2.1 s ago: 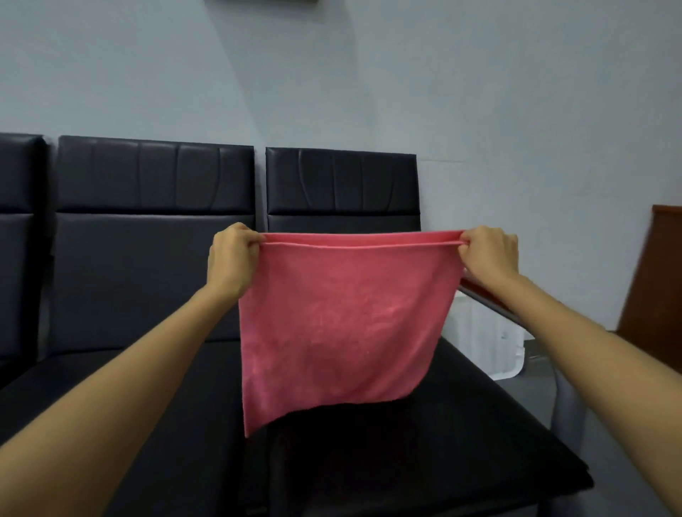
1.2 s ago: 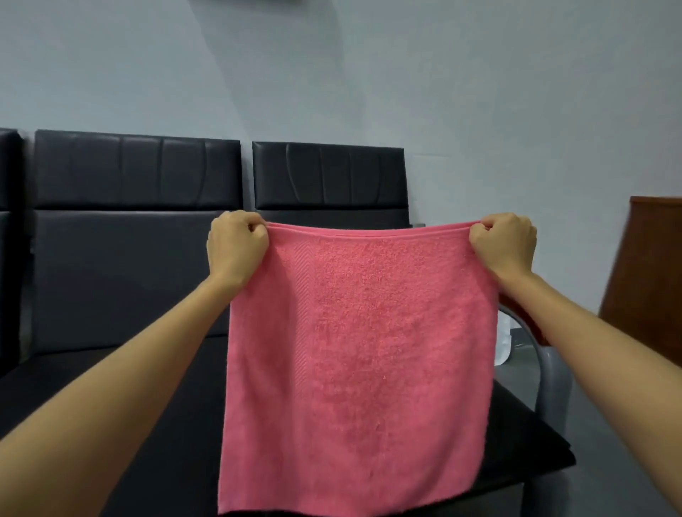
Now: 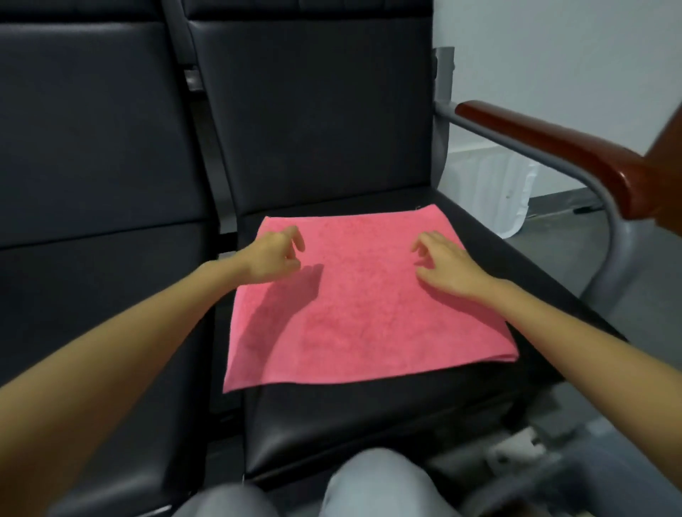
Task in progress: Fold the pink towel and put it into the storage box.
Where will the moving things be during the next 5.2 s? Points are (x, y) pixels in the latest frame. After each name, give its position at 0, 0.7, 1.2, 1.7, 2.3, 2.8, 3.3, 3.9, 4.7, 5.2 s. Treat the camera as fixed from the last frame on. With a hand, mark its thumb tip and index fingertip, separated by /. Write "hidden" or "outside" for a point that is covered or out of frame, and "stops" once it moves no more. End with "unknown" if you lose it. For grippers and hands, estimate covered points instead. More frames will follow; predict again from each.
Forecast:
pink towel: (364, 298) (360, 288) (388, 334) (379, 292) (371, 301) (360, 317) (404, 318) (408, 311) outside outside
left hand: (291, 262)/(296, 256) (258, 350)/(278, 322) (255, 336)/(243, 356) (266, 234)/(264, 242) (274, 282)/(252, 296) (305, 200)/(312, 198) (386, 266)/(375, 229) (357, 299)/(341, 280) outside outside
right hand: (420, 266)/(414, 252) (501, 340)/(488, 325) (553, 293)/(561, 305) (494, 220)/(493, 234) (386, 265)/(382, 241) (339, 274)/(327, 267) (441, 277)/(440, 277) (456, 272)/(480, 268) outside outside

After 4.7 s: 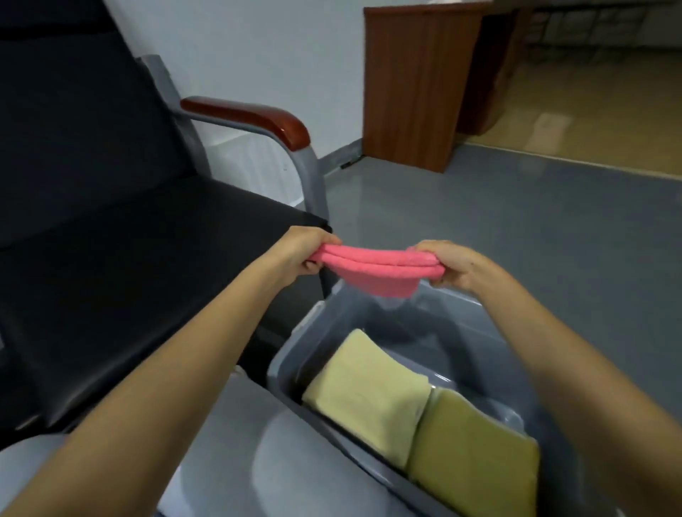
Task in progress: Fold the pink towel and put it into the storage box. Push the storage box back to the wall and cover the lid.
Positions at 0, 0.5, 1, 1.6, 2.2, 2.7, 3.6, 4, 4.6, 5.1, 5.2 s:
pink towel: (380, 269) (500, 399) (479, 460) (332, 189) stops
grey plastic storage box: (426, 394) (426, 394) (426, 394) (432, 401) (443, 325) (444, 285) (435, 252) (426, 232) (404, 210) (399, 200) (397, 196)
left hand: (332, 245)/(342, 245) (447, 372)/(471, 381) (422, 456)/(440, 455) (362, 474)/(374, 460) (397, 354)/(396, 346) (399, 311)/(420, 281) (406, 271)/(412, 251) (403, 235)/(394, 232) (398, 209)/(386, 205) (405, 194)/(397, 193) (403, 189)/(395, 190)
right hand: (412, 253)/(410, 253) (553, 405)/(555, 412) (538, 510)/outside (407, 492)/(426, 499) (442, 370)/(445, 364) (438, 310)/(429, 301) (434, 262)/(428, 261) (426, 234)/(421, 234) (417, 209)/(411, 206) (420, 194)/(421, 197) (413, 186)/(417, 195)

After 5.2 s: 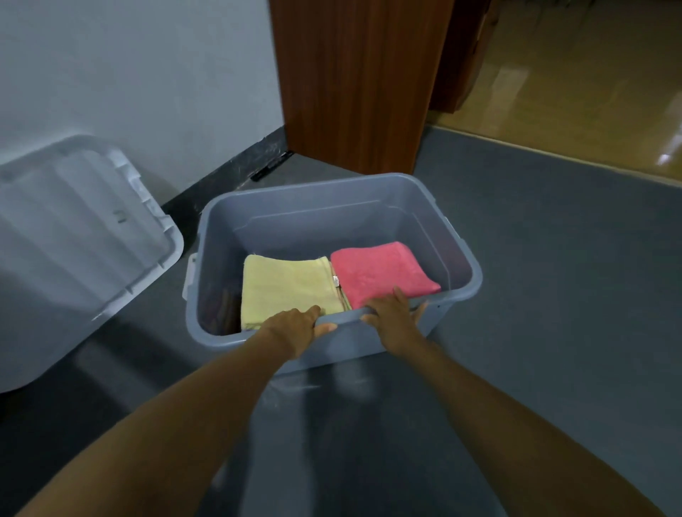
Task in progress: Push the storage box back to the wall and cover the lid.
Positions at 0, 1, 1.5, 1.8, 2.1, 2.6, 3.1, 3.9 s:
grey plastic storage box: (332, 270) (247, 251) (172, 288) (176, 282) stops
white plastic box lid: (72, 254) (72, 254) (72, 254) (72, 254) (72, 254) outside (6, 200) (156, 245)
left hand: (330, 322)/(317, 306) (282, 264)/(256, 284) (197, 300)/(165, 330) (130, 249)/(109, 277) outside outside outside (207, 273)/(180, 274)
right hand: (353, 312)/(363, 315) (299, 246)/(295, 249) (219, 274)/(216, 279) (171, 255)/(184, 262) (79, 208)/(73, 202) (39, 190)/(59, 206) (70, 127)/(76, 146) (228, 213)/(238, 225)

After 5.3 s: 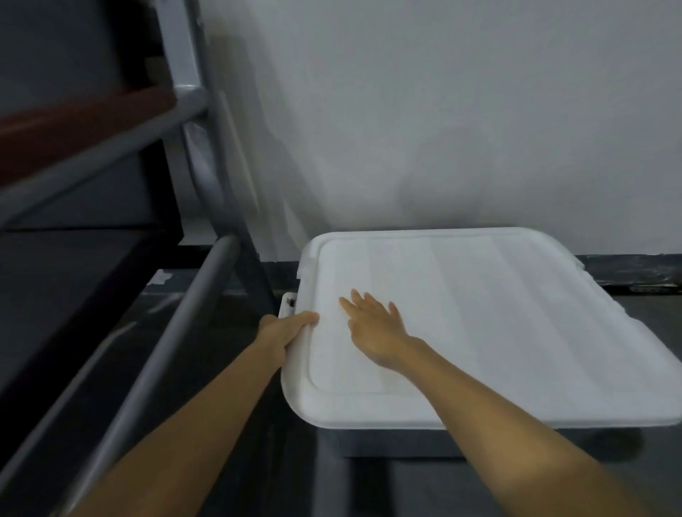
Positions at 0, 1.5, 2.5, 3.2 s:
white plastic box lid: (464, 325) (385, 312) (361, 292) (363, 296)
left hand: (318, 315)/(288, 321) (470, 388)/(521, 338) (458, 354)/(493, 315) (511, 299)/(487, 271)
right hand: (356, 319)/(342, 293) (581, 349)/(618, 339) (540, 310)/(559, 310) (519, 282)/(528, 264)

